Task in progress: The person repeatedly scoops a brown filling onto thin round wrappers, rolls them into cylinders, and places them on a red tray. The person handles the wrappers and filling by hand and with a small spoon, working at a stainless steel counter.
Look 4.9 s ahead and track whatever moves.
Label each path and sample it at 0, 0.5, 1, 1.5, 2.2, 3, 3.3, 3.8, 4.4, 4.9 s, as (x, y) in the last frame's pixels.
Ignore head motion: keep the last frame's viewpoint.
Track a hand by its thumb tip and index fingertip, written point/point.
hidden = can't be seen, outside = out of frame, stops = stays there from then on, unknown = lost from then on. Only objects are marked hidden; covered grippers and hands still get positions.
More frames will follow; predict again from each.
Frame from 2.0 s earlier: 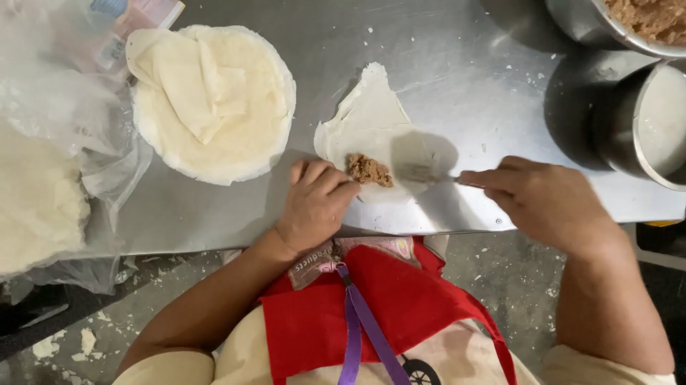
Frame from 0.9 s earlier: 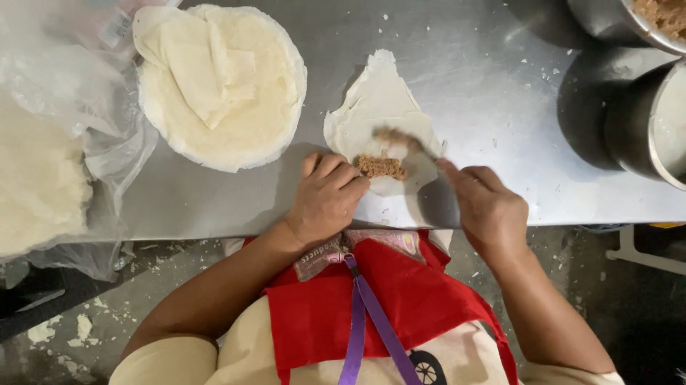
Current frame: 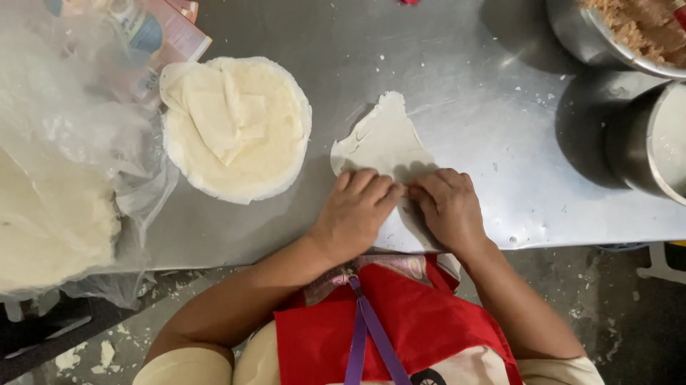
thin spring roll wrapper: (384, 148) (383, 148) (385, 148) (399, 152) (391, 153) (394, 152) (396, 149) (394, 147) (393, 139) (392, 133)
left hand: (392, 196)/(398, 190) (393, 186)/(400, 183) (377, 212)/(387, 181) (383, 189)/(392, 175) (381, 197)/(394, 178) (380, 198)/(393, 178) (385, 196)/(394, 178) (384, 167)/(383, 167) (386, 145)/(384, 149) (389, 149)/(391, 142)
right hand: (413, 189)/(415, 185) (421, 196)/(426, 187) (403, 190)/(402, 179) (605, 171)/(664, 140) (394, 160)/(391, 125) (422, 142)/(426, 114) (401, 210)/(405, 180) (409, 171)/(417, 159) (405, 146)/(413, 146) (393, 156)/(405, 140)

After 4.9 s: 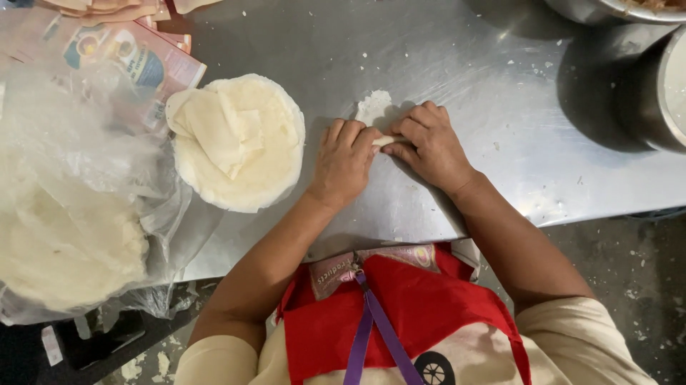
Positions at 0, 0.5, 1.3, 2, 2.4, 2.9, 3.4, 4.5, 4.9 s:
thin spring roll wrapper: (379, 127) (380, 133) (391, 106) (386, 119) (400, 108) (321, 44) (325, 44) (324, 11) (324, 11)
thin spring roll wrapper: (220, 128) (220, 128) (220, 128) (220, 128) (220, 128) (220, 128) (211, 137) (321, 213) (387, 127)
red plastic tray: outside outside outside outside outside (377, 14) stops
left hand: (376, 144)/(378, 137) (364, 133)/(365, 138) (385, 129)/(382, 92) (383, 116)/(386, 101) (335, 17)/outside (377, 108)/(362, 65) (254, 145)/(251, 144) (311, 187)/(326, 173) (336, 125)/(353, 116)
right hand: (384, 150)/(393, 133) (389, 128)/(394, 128) (416, 92)/(395, 94) (393, 120)/(391, 103) (415, 106)/(412, 96) (322, 33)/(319, 28) (322, 81)/(315, 37) (347, 192)/(326, 161) (436, 110)/(428, 104)

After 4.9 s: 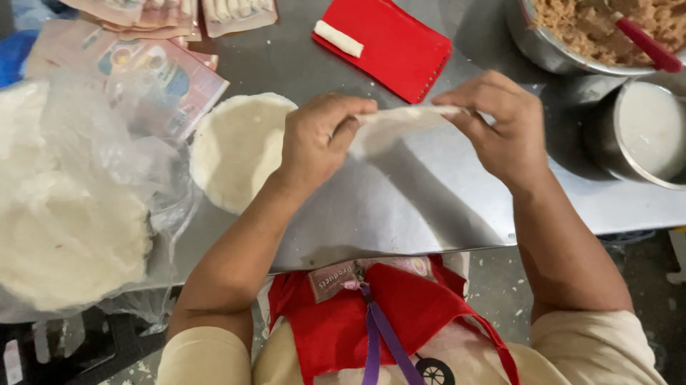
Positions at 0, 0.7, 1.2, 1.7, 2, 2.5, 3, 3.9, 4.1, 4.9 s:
red-handled metal fork: (625, 25) (627, 7) (624, 18) (559, 72) (443, 184) (453, 184) (442, 158) hidden hidden hidden
thin spring roll wrapper: (399, 124) (420, 149) (420, 149) (420, 149) (420, 149) (420, 149) (420, 149) (429, 141) (425, 136) (415, 156)
left hand: (354, 119)/(371, 112) (387, 203)/(399, 199) (383, 198)/(397, 197) (386, 193)/(398, 190) (387, 190)/(395, 194) (380, 194)/(391, 197) (380, 197)/(391, 198) (395, 151)/(397, 149) (393, 144)/(399, 142) (383, 173)/(377, 175)
right hand: (441, 111)/(436, 105) (640, 31)/(654, 13) (654, 38)/(630, 12) (596, 92)/(581, 76) (476, 193)/(457, 184) (485, 189)/(462, 180) (478, 181)/(457, 163) (491, 116)/(484, 119) (410, 181)/(411, 159) (426, 191)/(429, 188)

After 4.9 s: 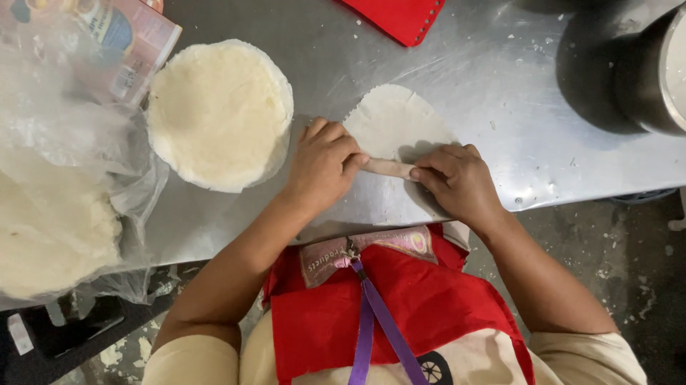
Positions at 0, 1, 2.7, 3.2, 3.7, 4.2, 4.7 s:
red-handled metal fork: hidden hidden hidden (607, 48) (411, 179) (452, 141) hidden
left hand: (364, 154)/(357, 157) (368, 151)/(379, 155) (351, 197)/(355, 201) (350, 192)/(358, 197) (350, 194)/(352, 201) (353, 202)/(353, 205) (380, 171)/(380, 172)
right hand: (413, 172)/(417, 168) (421, 143)/(414, 124) outside/(668, 2) (613, 112)/(583, 79) (450, 191)/(433, 175) (489, 171)/(473, 174) (637, 9)/(648, 4)

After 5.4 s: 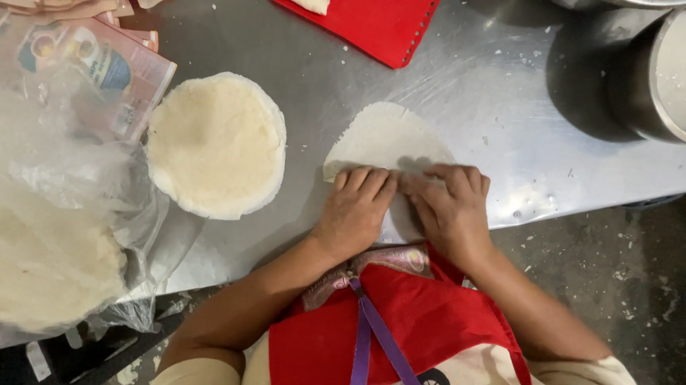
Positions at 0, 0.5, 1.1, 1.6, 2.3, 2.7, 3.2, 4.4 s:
thin spring roll wrapper: (390, 148) (381, 159) (393, 159) (391, 161) (393, 160) (400, 156) (402, 151) (397, 145)
left hand: (384, 195)/(397, 177) (348, 198)/(347, 174) (378, 196)/(389, 190) (375, 200)/(387, 192) (375, 204)/(382, 173) (385, 172)/(391, 170) (394, 159)/(393, 161) (385, 127)/(380, 134)
right hand: (413, 192)/(410, 182) (401, 195)/(402, 183) (598, 128)/(646, 90) (542, 144)/(578, 101) (395, 222)/(405, 190) (405, 173)/(418, 154) (412, 163)/(421, 159) (411, 129)/(413, 133)

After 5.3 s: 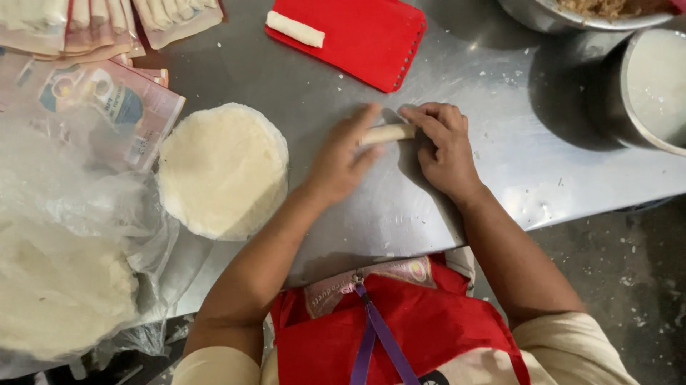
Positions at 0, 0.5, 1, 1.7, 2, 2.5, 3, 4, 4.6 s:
thin spring roll wrapper: (387, 134) (356, 71) (319, 22) stops
stack of round wrappers: (223, 171) (223, 171) (223, 171) (223, 171) (233, 164) (337, 201) (338, 168) (345, 182) (335, 193)
thin round wrapper sheet: hidden hidden hidden hidden hidden hidden hidden (306, 191) (277, 215)
left hand: (381, 146)/(375, 105) (297, 96)/(278, 65) (306, 101)/(289, 65) (335, 282)/(345, 246) (248, 215)/(243, 205) (296, 262)/(288, 202) (314, 203)/(308, 197) (319, 190)/(308, 168) (266, 193)/(243, 169)
right hand: (422, 136)/(400, 112) (368, 81)/(370, 69) (359, 19)/outside (426, 100)/(423, 80) (427, 114)/(421, 98) (351, 169)/(361, 144) (322, 236)/(324, 197) (337, 196)/(338, 183) (324, 174)/(327, 173)

